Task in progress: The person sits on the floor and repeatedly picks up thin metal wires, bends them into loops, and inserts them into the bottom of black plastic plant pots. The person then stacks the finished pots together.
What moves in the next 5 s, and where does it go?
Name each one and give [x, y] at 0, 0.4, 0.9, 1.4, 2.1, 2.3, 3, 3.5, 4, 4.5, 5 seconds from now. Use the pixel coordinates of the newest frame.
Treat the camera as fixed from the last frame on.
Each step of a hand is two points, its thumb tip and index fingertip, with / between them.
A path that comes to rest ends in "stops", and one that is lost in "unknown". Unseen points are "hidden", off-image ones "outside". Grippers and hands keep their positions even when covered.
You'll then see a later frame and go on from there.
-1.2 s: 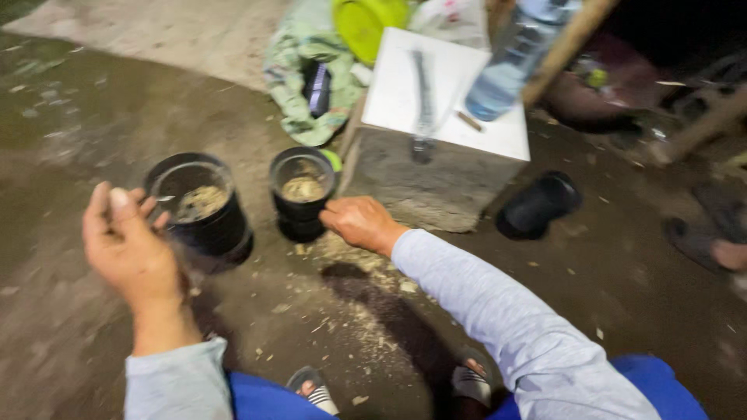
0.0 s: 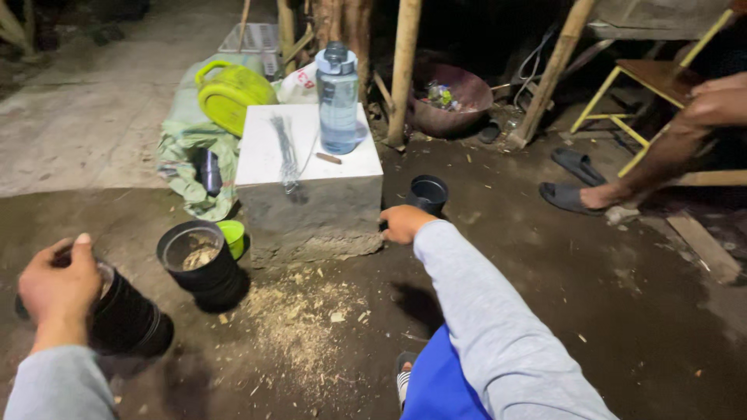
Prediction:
left hand: [90, 213]/[75, 222] [122, 241]/[105, 252] [137, 273]/[127, 283] [136, 279]/[130, 291] [187, 271]/[166, 263] [225, 269]/[210, 255] [229, 275]/[219, 257] [228, 274]/[219, 258] [226, 282]/[220, 263] [291, 224]/[298, 195] [287, 182]/[289, 160]
right hand: [375, 238]/[373, 218] [383, 243]/[383, 223] [405, 245]/[402, 227] [414, 246]/[412, 228] [408, 243]/[408, 226] [400, 236]/[402, 222] [273, 175]/[275, 162] [276, 175]/[280, 169] [294, 178]/[298, 177] [283, 170]/[288, 168] [315, 218]/[321, 215]

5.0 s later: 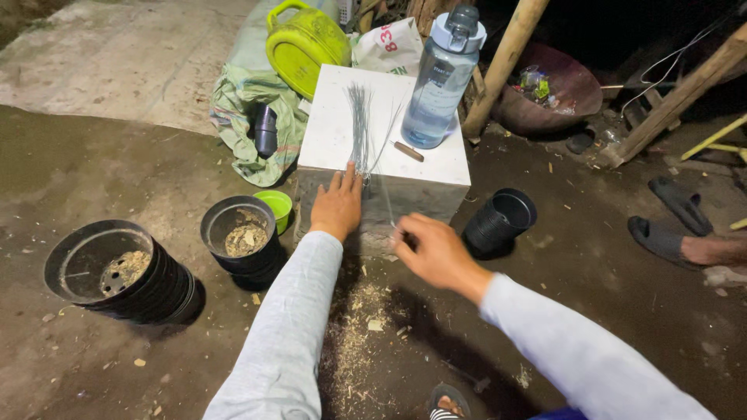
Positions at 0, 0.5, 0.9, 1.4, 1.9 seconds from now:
thin metal wire hanger: [389, 208] [434, 215] [373, 248] [333, 274] [321, 311]
left hand: [363, 185]/[369, 156] [434, 241]/[437, 230] [411, 282]/[416, 273] [329, 268]/[337, 257] [289, 258]/[297, 246]
right hand: [393, 243]/[399, 239] [512, 253]/[507, 254] [442, 314]/[436, 309] [399, 358]/[401, 371] [378, 410]/outside

